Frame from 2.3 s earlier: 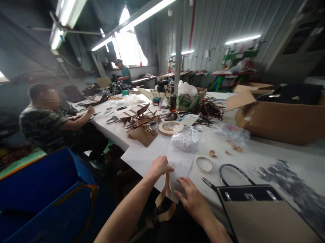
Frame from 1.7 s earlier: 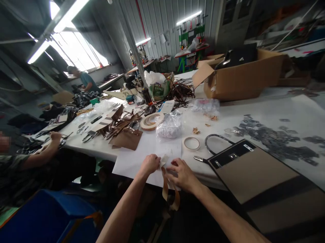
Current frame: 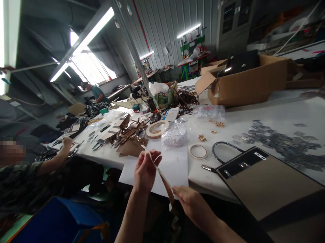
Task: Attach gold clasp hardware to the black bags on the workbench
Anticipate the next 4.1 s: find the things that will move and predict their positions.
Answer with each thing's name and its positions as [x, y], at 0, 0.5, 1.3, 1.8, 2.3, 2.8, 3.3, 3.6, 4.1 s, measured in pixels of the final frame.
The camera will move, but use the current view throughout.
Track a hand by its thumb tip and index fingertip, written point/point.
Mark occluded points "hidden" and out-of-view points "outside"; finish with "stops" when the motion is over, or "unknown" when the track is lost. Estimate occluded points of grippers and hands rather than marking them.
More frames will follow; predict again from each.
long tan strip of tape backing: [168, 189] [183, 213] [209, 241] [219, 238] [218, 225] [212, 227] [203, 233] [221, 241] [218, 236]
small piece of masking tape: hidden hidden hidden [267, 156] [258, 157] [262, 158] stops
small piece of masking tape: hidden hidden hidden hidden hidden hidden hidden [260, 240] [249, 170]
left hand: [149, 154]/[150, 157] [186, 179]/[188, 183] [236, 200]/[234, 209] [233, 200]/[238, 204] [228, 194]/[234, 196] [226, 188]/[214, 162] [233, 199]/[240, 197] [231, 196]/[232, 209] [240, 213]/[250, 221]
right hand: [176, 193]/[169, 193] [206, 233]/[204, 228] [244, 208]/[239, 210] [267, 151]/[270, 153] [254, 154]/[258, 151] [268, 148]/[269, 143] [240, 194]/[240, 198] [272, 234]/[265, 241] [248, 166]/[252, 169]

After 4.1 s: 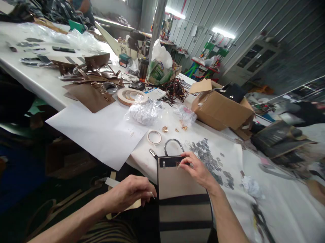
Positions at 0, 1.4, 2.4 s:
long tan strip of tape backing: [122, 206] [107, 205] [114, 167]
right hand: [181, 164]/[181, 167] [157, 192]/[153, 193] [166, 163]/[168, 162]

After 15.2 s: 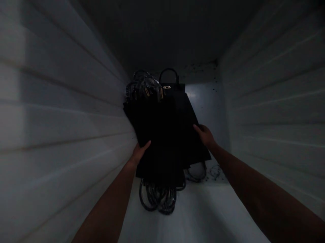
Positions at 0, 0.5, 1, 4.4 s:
right hand: [193, 126]/[193, 127] [183, 130]/[182, 135] [182, 138]/[181, 140] unknown

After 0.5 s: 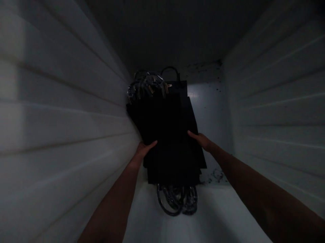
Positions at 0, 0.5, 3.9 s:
right hand: [186, 131]/[185, 136] [185, 139]/[184, 142] unknown

